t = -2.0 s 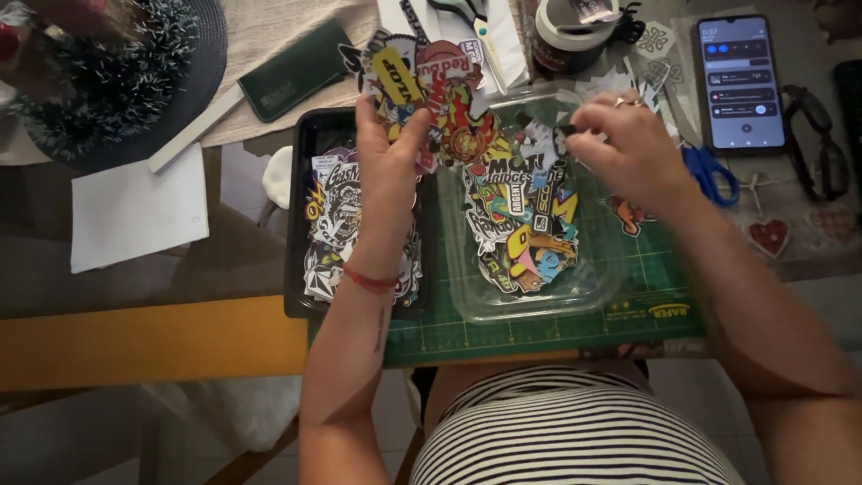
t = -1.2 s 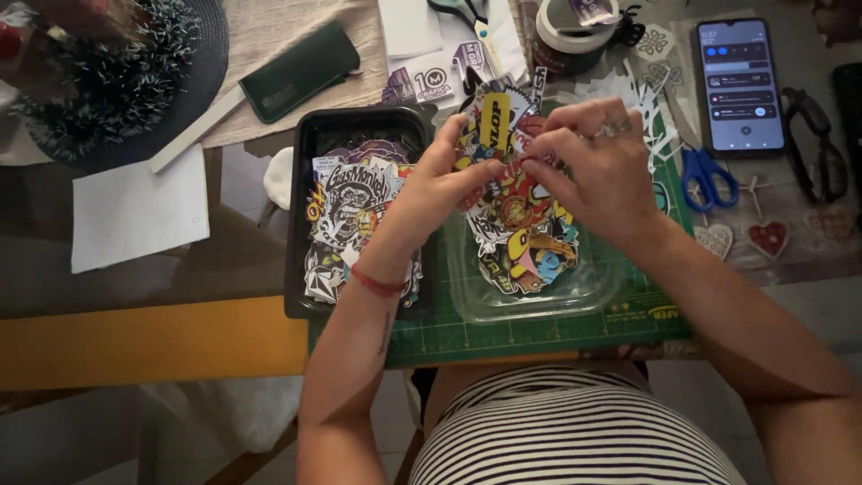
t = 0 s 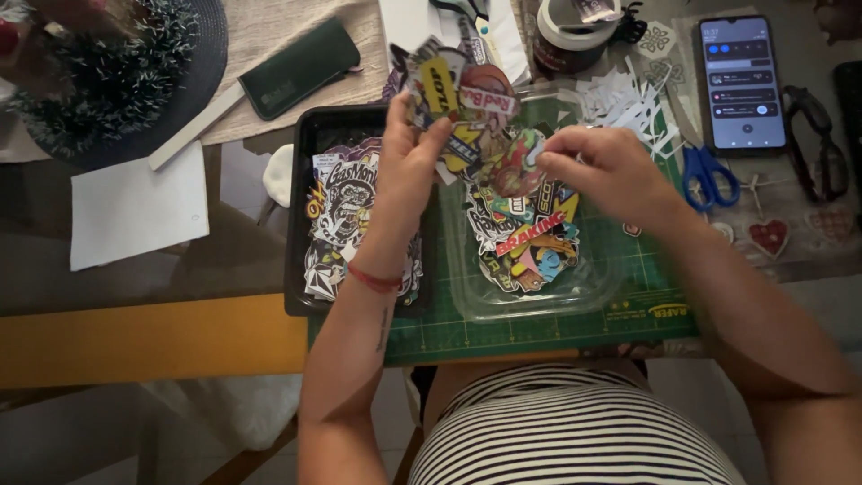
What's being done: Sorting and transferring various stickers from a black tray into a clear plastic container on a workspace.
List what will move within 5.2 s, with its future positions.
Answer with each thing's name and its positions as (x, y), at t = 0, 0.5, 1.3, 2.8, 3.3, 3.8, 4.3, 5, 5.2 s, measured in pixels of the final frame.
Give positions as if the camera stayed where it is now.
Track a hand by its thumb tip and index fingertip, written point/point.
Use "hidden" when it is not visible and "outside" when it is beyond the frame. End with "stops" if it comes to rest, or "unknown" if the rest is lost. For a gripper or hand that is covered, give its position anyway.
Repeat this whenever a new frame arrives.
bunch of assorted stickers: (453, 105) (453, 101) (493, 130) (427, 92) stops
red and green cartoon sticker: (517, 164) (525, 201) stops
Red Bull sticker: (486, 101) (485, 93) (524, 122) (543, 135) (538, 134) (534, 136) (530, 147) stops
yellow and black spiky sticker: hidden hidden (522, 184) (487, 133) stops
pink cartoon sticker: (486, 81) (484, 74) (527, 105) (454, 60) stops
blue Michelin sticker: (461, 150) (465, 146) (487, 180) (445, 136) stops
left hand: (447, 122)/(435, 95) (447, 125)/(436, 101) (482, 143)/(477, 112) (420, 106)/(397, 76) (420, 105)/(397, 77) (421, 107)/(401, 78) (423, 108)/(395, 77) (423, 108)/(398, 78) (424, 108)/(403, 80)
right hand: (541, 163)/(536, 173) (549, 155)/(543, 145) (545, 139)/(565, 111) (570, 128)/(557, 98) (564, 122)/(549, 115) (553, 139)/(541, 118) (544, 149)/(542, 135) (543, 150)/(517, 136) (546, 153)/(513, 130)

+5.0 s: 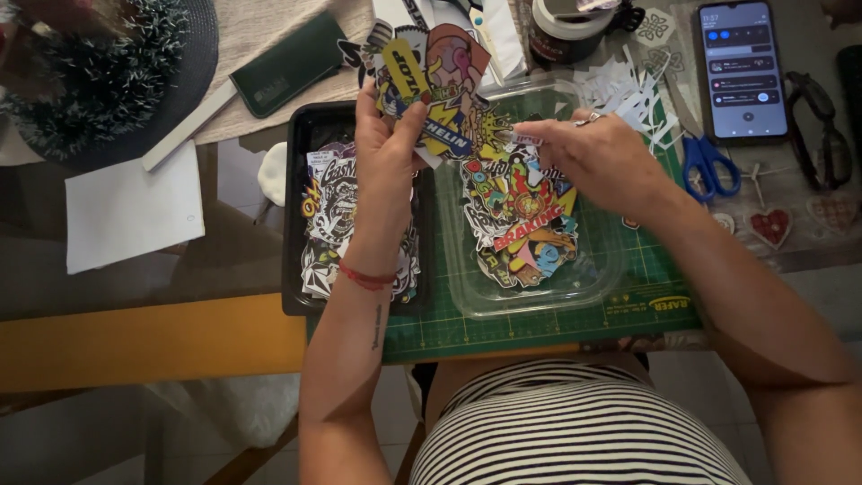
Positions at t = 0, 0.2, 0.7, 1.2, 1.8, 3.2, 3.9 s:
bunch of assorted stickers: (424, 88) (426, 87) (426, 88) (436, 91) (480, 121) (486, 120) (477, 115)
Red Bull sticker: (531, 139) (531, 141) (515, 159) (542, 153) (542, 153) hidden hidden
pink cartoon sticker: (455, 57) (455, 56) (457, 58) (466, 64) (542, 115) (544, 158) (544, 158)
blue Michelin sticker: (444, 135) (445, 135) (446, 136) (452, 141) (477, 177) (483, 176) (477, 170)
left hand: (419, 105)/(393, 75) (420, 105)/(398, 77) (420, 107)/(392, 77) (429, 111)/(408, 82) (471, 140)/(465, 108) (476, 136)/(466, 97) (466, 133)/(448, 92)
right hand: (544, 145)/(516, 132) (546, 148)/(512, 126) (532, 154)/(533, 163) (548, 126)/(545, 100) (568, 109)/(566, 123) (539, 131)/(544, 139) (578, 94)/(580, 103)

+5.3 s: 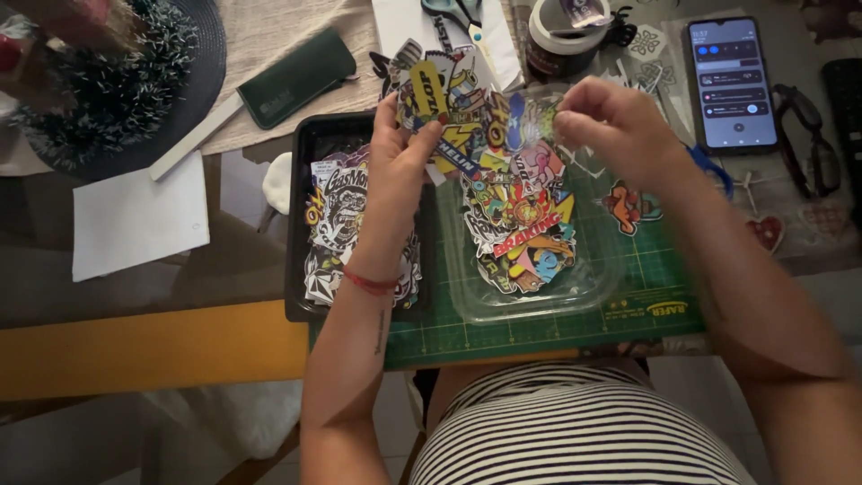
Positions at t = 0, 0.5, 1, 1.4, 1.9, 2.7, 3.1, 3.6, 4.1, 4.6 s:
bunch of assorted stickers: (447, 108) (446, 105) (453, 107) (463, 113) (478, 126) (463, 116) (453, 112) (446, 110) (466, 112) (467, 109)
blue and orange 46 sticker: (519, 119) (530, 174) (514, 196) stops
blue Michelin sticker: (458, 159) (458, 156) (463, 158) (471, 165) (480, 179) (479, 160) (499, 159) (528, 191) (522, 217) (522, 217)
yellow 46 sticker: (461, 140) (462, 138) (468, 139) (476, 147) (487, 165) (480, 155) (467, 150) (465, 148) (477, 162) (475, 160)
left hand: (437, 122)/(419, 93) (440, 124)/(424, 95) (446, 120)/(432, 91) (457, 129)/(444, 104) (474, 143)/(469, 117) (461, 132)/(456, 116) (447, 128)/(440, 110) (439, 122)/(432, 105) (465, 139)/(457, 111) (459, 126)/(455, 104)
right hand: (563, 123)/(562, 130) (572, 131)/(562, 130) (537, 125)/(545, 115) (534, 125)/(538, 115) (527, 145)/(521, 130) (497, 177)/(507, 165) (545, 156)/(545, 160) (564, 176)/(560, 189) (501, 171)/(514, 119) (494, 171)/(501, 124)

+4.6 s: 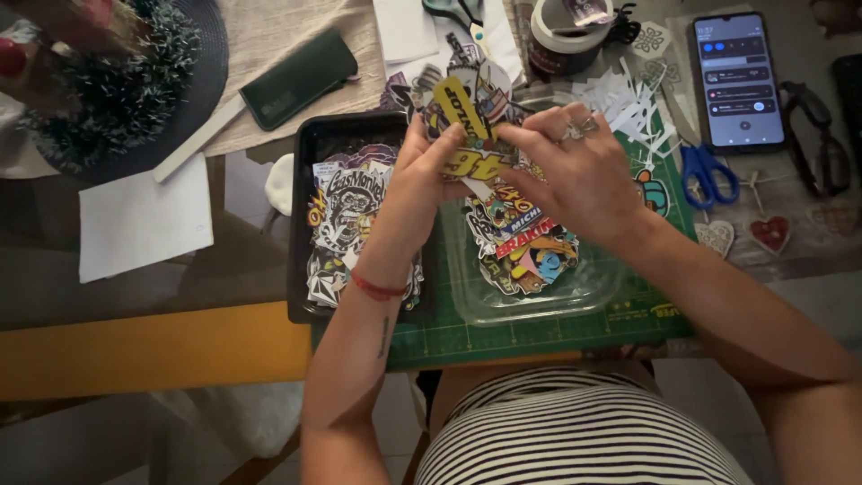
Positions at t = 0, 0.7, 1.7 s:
yellow 46 sticker: (477, 164) (470, 177) (495, 267)
right hand: (497, 176)/(503, 128) (505, 173)/(507, 159) (492, 255)/(490, 226)

